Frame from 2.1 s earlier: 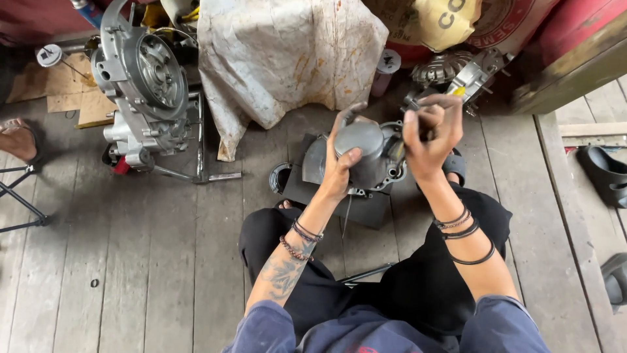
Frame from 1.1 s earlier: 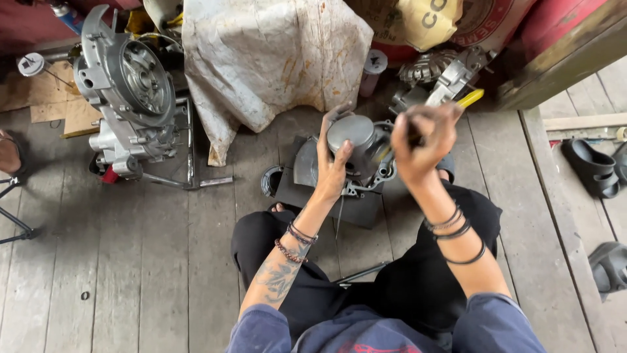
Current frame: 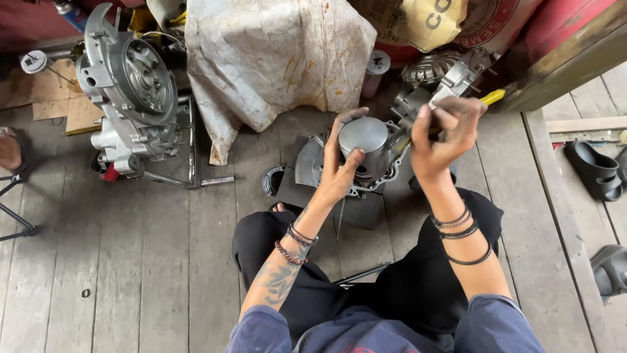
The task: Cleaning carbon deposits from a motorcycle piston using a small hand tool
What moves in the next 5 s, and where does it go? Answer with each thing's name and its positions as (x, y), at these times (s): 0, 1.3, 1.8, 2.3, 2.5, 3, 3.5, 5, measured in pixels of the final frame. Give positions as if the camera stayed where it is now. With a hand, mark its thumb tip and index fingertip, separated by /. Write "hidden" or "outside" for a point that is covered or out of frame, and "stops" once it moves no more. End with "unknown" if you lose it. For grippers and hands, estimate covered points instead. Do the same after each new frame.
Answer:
silver metal piston: (365, 146) (368, 145) (372, 145) (370, 147) (369, 149) (362, 165) (362, 170) (363, 128)
yellow-handled wire brush: (445, 124) (440, 132) (442, 128) (449, 126) (447, 126) (424, 141) (438, 130) (433, 132)
left hand: (363, 150)/(366, 110) (371, 150)/(367, 110) (377, 151)/(370, 109) (378, 152)/(368, 112) (372, 152)/(365, 112) (348, 156)/(378, 114) (340, 147)/(375, 112) (363, 145)/(336, 116)
right hand: (422, 103)/(430, 120) (404, 123)/(414, 140) (422, 108)/(430, 125) (426, 106)/(433, 125) (425, 103)/(433, 122) (407, 123)/(409, 138) (420, 103)/(432, 106) (401, 147)/(425, 119)

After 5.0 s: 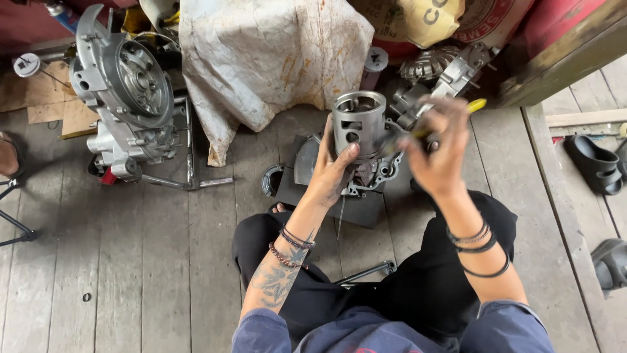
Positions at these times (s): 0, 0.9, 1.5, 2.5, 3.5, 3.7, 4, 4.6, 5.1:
silver metal piston: (359, 126) (354, 141) (345, 138) (341, 141) (342, 146) (341, 148) (336, 144) (365, 151) (368, 150)
yellow-handled wire brush: (429, 128) (416, 145) (400, 158) (393, 174) (398, 167) (406, 156) (397, 169) (430, 136) (447, 126)
left hand: (358, 142)/(331, 114) (373, 181)/(362, 139) (372, 148)/(338, 105) (334, 124)/(348, 104) (329, 132)/(361, 119) (325, 134)/(362, 124) (318, 130)/(348, 111) (371, 172)/(367, 118) (358, 157)/(369, 113)
right hand: (397, 144)/(421, 115) (390, 173)/(413, 151) (371, 173)/(389, 149) (369, 170)/(371, 170) (375, 169)/(368, 173) (392, 148)/(387, 150) (376, 173)/(364, 165) (408, 155)/(416, 140) (412, 154)/(430, 136)

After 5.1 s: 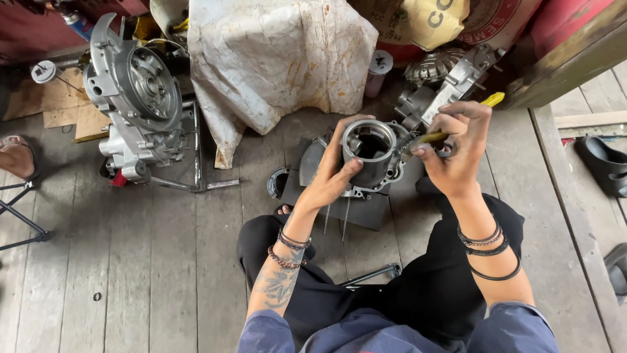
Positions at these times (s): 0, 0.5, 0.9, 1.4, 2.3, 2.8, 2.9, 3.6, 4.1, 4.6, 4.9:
silver metal piston: (369, 152) (368, 150) (368, 148) (367, 148) (363, 150) (358, 147) (359, 149) (352, 142) (351, 139) stops
yellow-handled wire brush: (449, 127) (451, 132) (455, 130) (456, 130) (442, 140) (443, 138) (443, 137) (429, 146) (426, 153) (441, 135) (441, 133)
left hand: (360, 160)/(370, 115) (366, 161)/(367, 115) (367, 160)/(366, 113) (366, 160)/(365, 113) (353, 163)/(360, 113) (345, 158)/(356, 109) (346, 162)/(356, 110) (343, 157)/(346, 104) (346, 152)/(340, 101) (338, 140)/(326, 103) (327, 140)/(322, 109)
right hand: (414, 156)/(433, 137) (407, 162)/(429, 139) (407, 165)/(430, 140) (407, 163)/(430, 138) (394, 172)/(415, 147) (391, 166)/(415, 147) (396, 166)/(417, 147) (381, 177)/(408, 154) (369, 186)/(392, 149) (385, 163)/(411, 134) (385, 164)/(413, 140)

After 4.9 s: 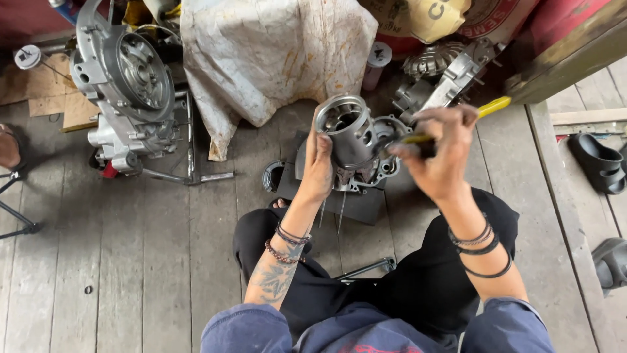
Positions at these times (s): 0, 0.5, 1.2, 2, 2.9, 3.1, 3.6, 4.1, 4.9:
silver metal piston: (347, 129) (349, 129) (342, 136) (340, 132) (333, 118) (338, 135) (336, 141) (334, 140) (331, 140)
yellow-handled wire brush: (441, 128) (440, 136) (432, 127) (414, 129) (442, 123) (431, 129) (417, 137) (412, 143) (402, 153)
left hand: (325, 134)/(319, 103) (315, 132)/(321, 111) (309, 128)/(337, 109) (298, 114)/(334, 100) (295, 114)/(324, 101) (304, 115)/(331, 112) (304, 125)/(344, 113) (329, 129)/(341, 115) (319, 131)/(332, 114)
right hand: (384, 159)/(412, 134) (381, 166)/(408, 141) (385, 150)/(408, 134) (384, 139)/(396, 107) (432, 117)/(437, 94) (423, 126)/(423, 115) (372, 165)/(397, 146) (369, 173)/(391, 152) (349, 191)/(374, 155)

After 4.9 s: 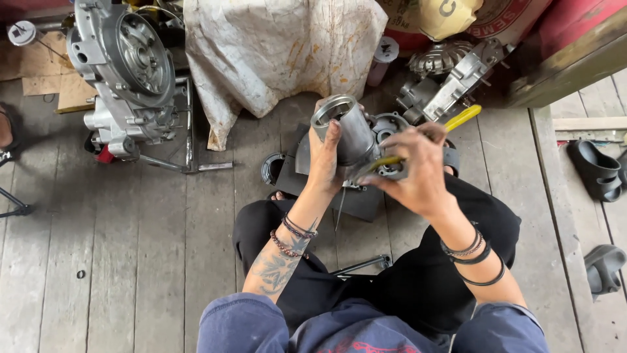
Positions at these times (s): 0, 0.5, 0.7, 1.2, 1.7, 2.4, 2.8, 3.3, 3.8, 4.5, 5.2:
silver metal piston: (345, 129) (356, 119) (355, 120) (353, 121) (349, 126) (355, 117) (350, 121) (348, 126) (352, 121) (356, 119) (357, 120)
yellow-handled wire brush: (416, 146) (443, 129) (452, 124) (427, 139) (443, 129) (440, 123) (420, 140) (444, 122) (429, 139) (444, 133) (447, 129)
left hand: (334, 118)/(346, 102) (340, 99)/(330, 104) (346, 119)/(344, 101) (353, 110)/(313, 106) (357, 118)/(337, 103) (341, 108)/(339, 98) (366, 115)/(337, 96) (374, 125)/(348, 104) (356, 116)/(344, 102) (364, 110)/(323, 108) (355, 122)/(346, 102)
right hand: (359, 184)/(387, 147) (378, 161)/(409, 127) (384, 153)/(420, 120) (363, 168)/(391, 138) (375, 158)/(409, 127) (378, 155)/(410, 125) (363, 170)/(384, 138) (382, 147)/(418, 125) (363, 169)/(386, 134) (369, 155)/(404, 130) (377, 160)/(411, 125)

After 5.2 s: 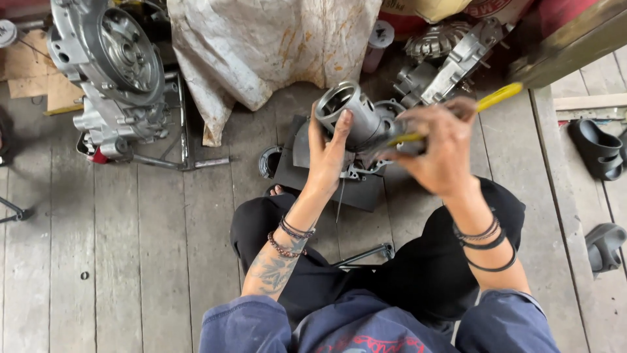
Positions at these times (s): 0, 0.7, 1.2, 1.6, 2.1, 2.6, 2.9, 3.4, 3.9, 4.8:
silver metal piston: (350, 115) (351, 114) (376, 123) (389, 152) (368, 136) (366, 140) (365, 142) (373, 149) (370, 143) (374, 139)
yellow-handled wire brush: (443, 122) (424, 118) (443, 133) (445, 119) (438, 133) (443, 119) (444, 118) (445, 123) (443, 120) (439, 132)
left hand: (347, 117)/(338, 96) (328, 94)/(323, 82) (359, 113)/(353, 98) (386, 165)/(377, 124) (346, 128)/(346, 112) (353, 139)/(349, 118) (352, 140)/(348, 117) (361, 146)/(387, 114) (361, 141)/(383, 109) (369, 145)/(379, 98)
right hand: (372, 156)/(405, 118) (366, 163)/(429, 79) (382, 144)/(461, 83) (409, 161)/(452, 70) (421, 138)/(444, 111) (426, 125)/(438, 110) (425, 127)/(436, 109) (429, 129)/(434, 116) (428, 127)/(436, 113) (418, 138)/(430, 120)

